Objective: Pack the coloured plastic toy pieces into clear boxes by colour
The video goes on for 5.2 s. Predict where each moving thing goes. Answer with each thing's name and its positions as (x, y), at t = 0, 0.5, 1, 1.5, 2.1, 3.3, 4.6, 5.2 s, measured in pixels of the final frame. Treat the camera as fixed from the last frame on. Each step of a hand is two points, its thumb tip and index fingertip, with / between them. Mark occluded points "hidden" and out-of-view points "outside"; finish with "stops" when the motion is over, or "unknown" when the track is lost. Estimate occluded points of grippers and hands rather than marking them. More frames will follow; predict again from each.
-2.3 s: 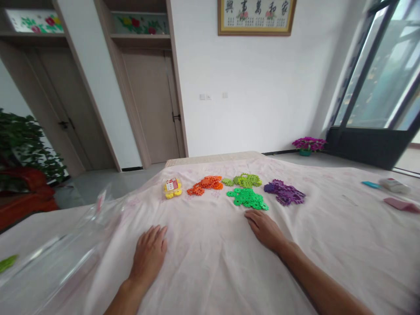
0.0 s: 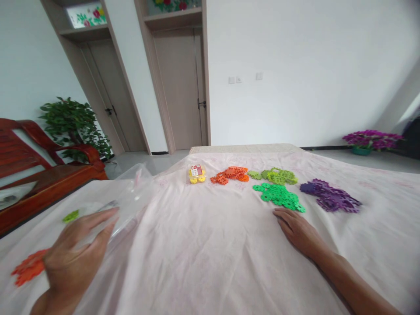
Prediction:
clear plastic box with hinged lid: (112, 223) (241, 224) (248, 228) (240, 206) (234, 195) (235, 206) (237, 207) (238, 207)
bunch of green toy pieces: hidden hidden hidden hidden hidden hidden (271, 198) (237, 207)
left hand: (121, 219)/(120, 211) (235, 217)/(237, 215) (240, 230)/(242, 219) (202, 198)/(209, 191) (197, 202)/(204, 191) (226, 210)/(227, 210) (229, 212)/(229, 213) (229, 212)/(230, 212)
right hand: (279, 220)/(272, 213) (281, 220)/(273, 214) (283, 222)/(274, 200) (267, 213)/(260, 205) (247, 207)/(241, 204) (263, 202)/(266, 194) (266, 197)/(267, 197) (271, 197)/(270, 193)

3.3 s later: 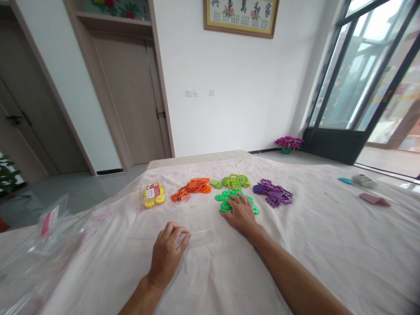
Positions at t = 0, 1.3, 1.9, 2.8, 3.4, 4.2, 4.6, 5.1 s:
bunch of green toy pieces: hidden (230, 207) (197, 227) stops
bunch of green toy pieces: hidden hidden hidden hidden (232, 211) (226, 209) (200, 230) (200, 230)
right hand: (224, 212)/(226, 203) (226, 206)/(226, 206) (230, 206)/(228, 201) (231, 212)/(231, 208) (230, 212)/(231, 211) (227, 211)/(227, 208) (219, 207)/(215, 204) (229, 209)/(224, 203)

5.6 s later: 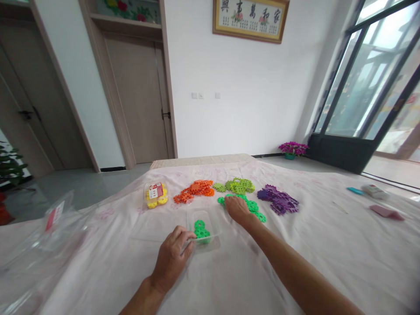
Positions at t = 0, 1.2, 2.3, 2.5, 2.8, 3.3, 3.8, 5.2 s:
bunch of green toy pieces: (227, 201) (201, 228) hidden hidden hidden hidden hidden hidden
bunch of green toy pieces: hidden hidden hidden hidden hidden (234, 203) (216, 203) (201, 214)
right hand: (229, 204)/(227, 206) (224, 206)/(221, 199) (224, 201)/(221, 203) (235, 201)/(237, 193) (234, 205)/(235, 199) (234, 203)/(234, 204) (220, 203)/(216, 202) (228, 209)/(229, 206)

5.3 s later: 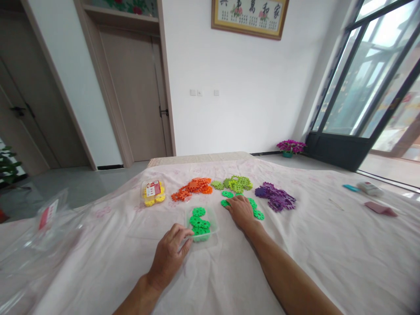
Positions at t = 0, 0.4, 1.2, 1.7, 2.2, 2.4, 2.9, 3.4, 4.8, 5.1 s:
bunch of green toy pieces: hidden (232, 201) (200, 219) hidden hidden hidden hidden hidden hidden hidden
bunch of green toy pieces: hidden hidden (226, 203) (228, 203) (200, 217) hidden hidden hidden hidden hidden
bunch of green toy pieces: hidden hidden hidden (227, 194) (227, 194) (227, 194) (227, 194) (220, 196) (199, 217) hidden
right hand: (226, 206)/(227, 205) (231, 198)/(230, 201) (227, 204)/(228, 201) (227, 203)/(228, 206) (216, 202)/(212, 199) (221, 204)/(222, 193) (218, 201)/(224, 192) (221, 200)/(220, 199) (244, 199)/(247, 195) (248, 203)/(253, 202)

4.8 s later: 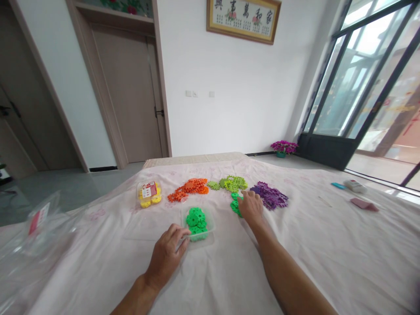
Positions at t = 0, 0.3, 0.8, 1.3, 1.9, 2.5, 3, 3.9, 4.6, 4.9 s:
bunch of green toy pieces: hidden (245, 202) (226, 196) (196, 217) hidden hidden hidden hidden hidden hidden
bunch of green toy pieces: hidden hidden hidden hidden (232, 198) (224, 201) (204, 208) (201, 214) hidden hidden
bunch of green toy pieces: hidden hidden hidden hidden hidden hidden hidden (232, 206) (227, 198) (214, 198)
right hand: (239, 198)/(242, 194) (243, 202)/(248, 201) (226, 197)/(225, 196) (221, 198)/(218, 196) (230, 202)/(232, 198) (227, 199)/(228, 203) (209, 203)/(207, 207) (234, 209)/(232, 206) (230, 199)/(227, 196) (215, 199)/(211, 196)

